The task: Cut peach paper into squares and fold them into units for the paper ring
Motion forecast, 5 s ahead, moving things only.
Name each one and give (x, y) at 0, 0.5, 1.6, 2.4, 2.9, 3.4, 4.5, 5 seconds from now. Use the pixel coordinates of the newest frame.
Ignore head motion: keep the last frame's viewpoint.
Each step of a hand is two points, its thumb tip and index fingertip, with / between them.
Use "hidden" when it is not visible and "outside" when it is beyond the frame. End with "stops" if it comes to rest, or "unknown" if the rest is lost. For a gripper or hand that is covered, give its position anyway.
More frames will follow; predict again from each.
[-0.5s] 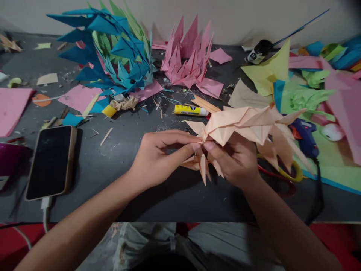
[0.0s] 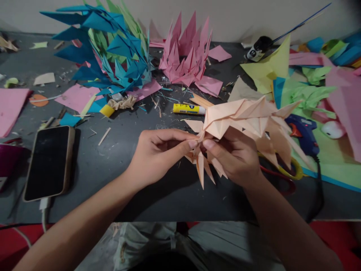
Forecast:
peach spiky origami ring: (245, 131) (245, 130) (235, 142) (232, 140) (234, 141) (236, 142) stops
left hand: (199, 144)/(201, 142) (198, 143)/(200, 142) (194, 144)/(196, 147) (194, 142)/(194, 148) (196, 148)/(198, 146) (194, 149)/(198, 149) (190, 145)/(195, 149) (191, 146)/(196, 150)
right hand: (205, 143)/(204, 143) (205, 143)/(203, 145) (200, 148)/(195, 144) (202, 145)/(199, 147) (203, 142)/(200, 141) (197, 144)/(196, 143) (198, 148)/(197, 150) (197, 153)/(196, 158)

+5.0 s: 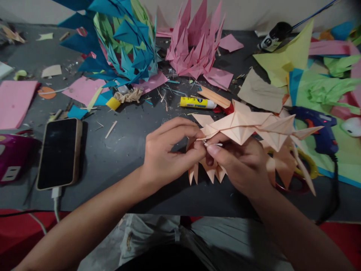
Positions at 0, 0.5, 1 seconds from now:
left hand: (201, 139)/(207, 143) (200, 137)/(206, 142) (205, 140)/(216, 142)
right hand: (207, 147)/(206, 152) (208, 150)/(208, 154) (215, 138)/(215, 142)

